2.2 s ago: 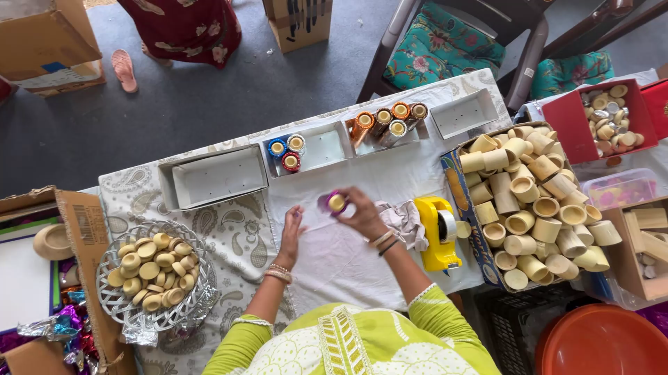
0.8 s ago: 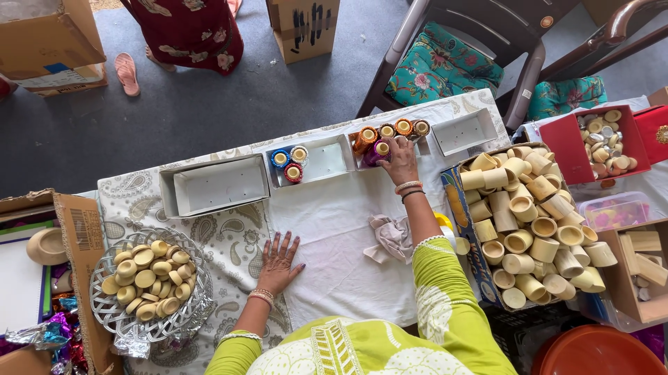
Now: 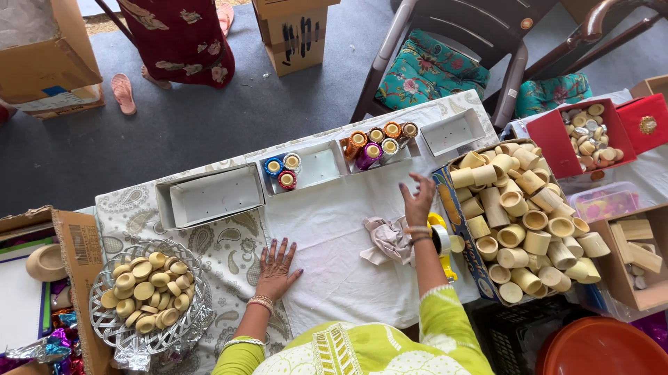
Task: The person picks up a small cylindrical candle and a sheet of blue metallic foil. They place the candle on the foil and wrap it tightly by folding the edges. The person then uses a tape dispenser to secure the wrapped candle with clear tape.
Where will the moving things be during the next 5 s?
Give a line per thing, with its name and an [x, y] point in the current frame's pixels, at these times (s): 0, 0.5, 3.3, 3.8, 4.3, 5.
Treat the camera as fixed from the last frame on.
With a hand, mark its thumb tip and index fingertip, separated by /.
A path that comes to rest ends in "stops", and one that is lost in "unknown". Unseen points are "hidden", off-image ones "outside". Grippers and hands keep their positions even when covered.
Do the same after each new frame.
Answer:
left hand: [302, 271]/[295, 242] [298, 278]/[290, 252] outside outside outside outside
right hand: [399, 185]/[410, 174] [486, 231]/[498, 224] unknown

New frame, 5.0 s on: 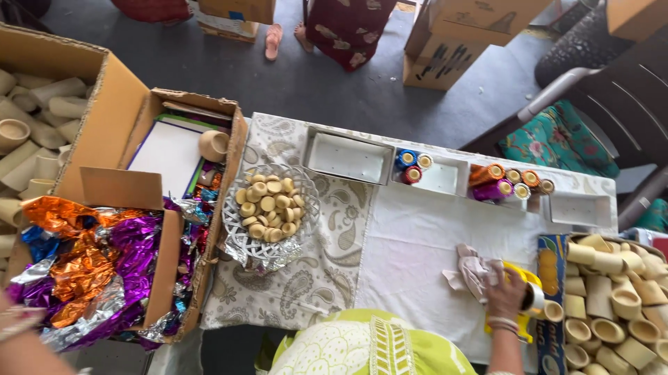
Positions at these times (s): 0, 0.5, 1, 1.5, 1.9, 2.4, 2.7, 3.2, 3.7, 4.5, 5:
cream cylindrical candle: hidden [355, 230] [393, 248] [390, 241] [388, 242] [388, 236] [387, 226] stops
pale pink cloth: [473, 274] [466, 253] [389, 270] [407, 232] [402, 243] [388, 257] [416, 281] [463, 284] [441, 268] [389, 259] [373, 254]
small round wooden cap: hidden hidden hidden hidden hidden hidden hidden hidden hidden [308, 217] [360, 239]
left hand: [57, 222]/[48, 217] [334, 221]/[334, 218] [383, 235]/[386, 232] [385, 256]/[385, 227] [379, 248]/[387, 229] [403, 251]/[388, 226] [398, 235]/[387, 214] [390, 238]/[385, 208] [259, 221]/[260, 218] [299, 209]/[317, 212] [353, 235]/[355, 226]
right hand: [485, 276]/[493, 264] [462, 255]/[469, 247] [395, 246]/[388, 229] [397, 244]/[396, 237] [392, 248]/[391, 244] [393, 243]/[388, 233] [406, 261]/[395, 254] [465, 272]/[474, 268] [442, 270]/[449, 257] [398, 256]/[396, 244] [365, 252]/[367, 243]

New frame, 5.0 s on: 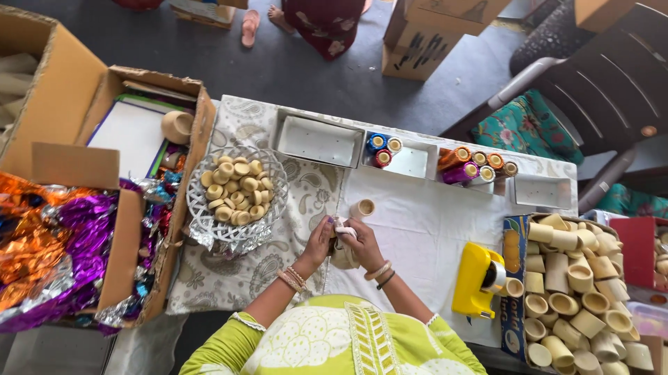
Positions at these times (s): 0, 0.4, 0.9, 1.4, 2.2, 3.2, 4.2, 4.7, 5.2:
pale pink cloth: [343, 237] [353, 223] [429, 250] [450, 260] stops
small round wooden cap: [334, 226] [354, 236] [328, 214] [318, 199] [316, 209] stops
blue metallic foil sheet: outside outside outside outside outside [8, 201] [22, 207] [20, 210] [32, 211]
bunch of purple and orange foil sheets: [54, 250] [54, 250] [54, 250] [54, 250] [66, 243] [69, 243] [61, 237] [70, 272] [68, 279]
left hand: [329, 223]/[332, 215] [356, 238]/[357, 237] [332, 217]/[326, 212] [321, 218]/[316, 203] [48, 257]/outside outside [3, 211]/[3, 210] [18, 214]/outside [42, 213]/[10, 200]
right hand: [339, 239]/[341, 230] [359, 224]/[354, 225] [430, 251]/[430, 248] [440, 254]/[454, 243] [325, 238]/[320, 234] [126, 244]/[97, 228] [87, 213]/[59, 178] [54, 224]/[40, 205] [51, 219]/[33, 198]

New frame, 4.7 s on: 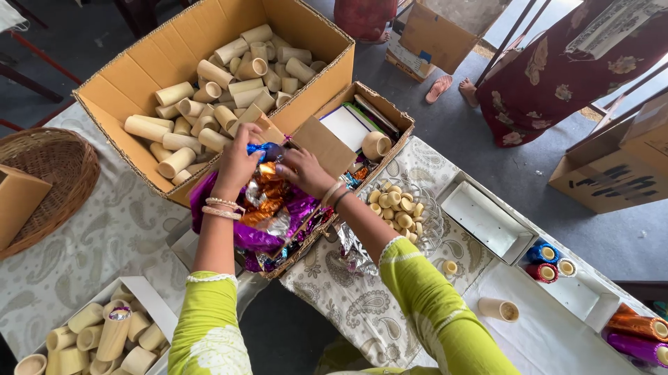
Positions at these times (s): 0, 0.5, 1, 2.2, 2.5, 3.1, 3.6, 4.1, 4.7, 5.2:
blue metallic foil sheet: [263, 151] [274, 156] [278, 157] [328, 140] [356, 148] [388, 181] [394, 205] [446, 238] [444, 301] [485, 316]
bunch of purple and orange foil sheets: [266, 208] [267, 213] [272, 209] [277, 199] [280, 196] [289, 194] [279, 206] [279, 206] [260, 188] [286, 208]
left hand: [263, 153]/[256, 131] [279, 160]/[273, 143] [251, 185]/[250, 154] [275, 184]/[285, 169] [274, 184]/[278, 176] [268, 167]/[274, 161] [389, 234]/[385, 213] [307, 171]/[306, 159] [317, 173]/[305, 172] [373, 217]/[373, 210]
right hand: [277, 171]/[274, 153] [281, 167]/[282, 148] [306, 146]/[305, 140] [346, 130]/[344, 124] [378, 129]/[371, 123] [421, 169]/[419, 161] [416, 188]/[416, 178] [466, 228]/[461, 217] [476, 286]/[474, 281] [499, 310]/[503, 310]

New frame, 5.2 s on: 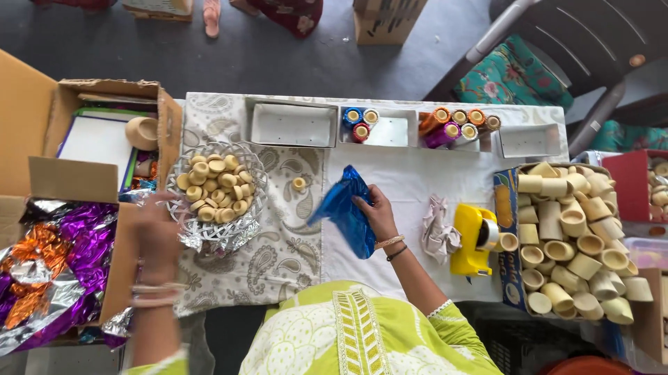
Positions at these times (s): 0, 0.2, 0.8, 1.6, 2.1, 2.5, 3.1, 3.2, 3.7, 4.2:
cream cylindrical candle: [354, 190] [354, 190] [354, 190] [354, 190] [359, 188] [442, 192] [368, 199] [365, 198] [363, 202] [370, 199]
blue metallic foil sheet: [347, 210] [343, 219] [352, 232] [329, 225] [336, 212] [364, 211] [371, 210] [372, 209] [367, 212] [359, 212]
left hand: [187, 207]/[179, 202] [326, 228]/[303, 190] [315, 210]/[314, 219] [294, 213]/[299, 219] [327, 231]/[323, 225] [356, 253]/[367, 245] [344, 216]/[347, 207] [341, 210]/[339, 196] [334, 210]/[337, 208] [332, 213]/[330, 210]
right hand: [353, 198]/[357, 196] [348, 204]/[351, 201] [380, 204]/[379, 207] [372, 223]/[371, 222] [350, 198]/[354, 180] [433, 196]/[446, 187] [359, 206]/[369, 198] [357, 211]/[370, 195] [357, 216]/[367, 197] [362, 203]/[376, 189]

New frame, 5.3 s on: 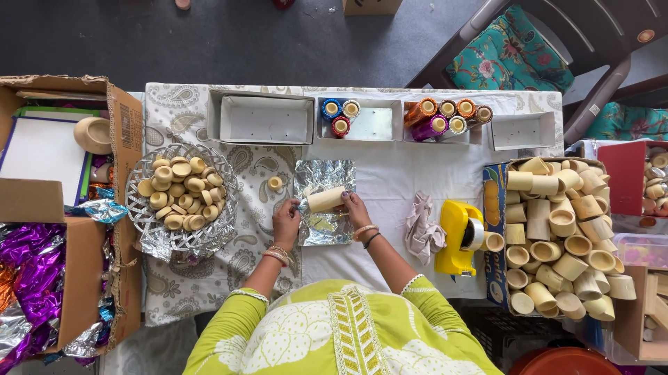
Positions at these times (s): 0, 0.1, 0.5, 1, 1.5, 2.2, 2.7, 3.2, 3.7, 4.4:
blue metallic foil sheet: [325, 202] [324, 204] [323, 204] [324, 201] [325, 188] stops
left hand: [297, 211]/[298, 203] [296, 212]/[298, 204] [292, 217]/[294, 208] [305, 242]/[313, 232] [317, 200]/[316, 196] [314, 186]/[310, 185] [310, 182]/[306, 181] [328, 206]/[336, 193] [330, 211]/[338, 192] [328, 212]/[327, 190]
right hand: [344, 192]/[338, 197] [344, 193]/[339, 200] [339, 198]/[338, 206] [343, 197]/[342, 204] [344, 197]/[343, 203] [341, 213]/[337, 195] [343, 191]/[347, 188] [344, 186]/[347, 186] [359, 184]/[359, 186] [337, 213]/[332, 192]

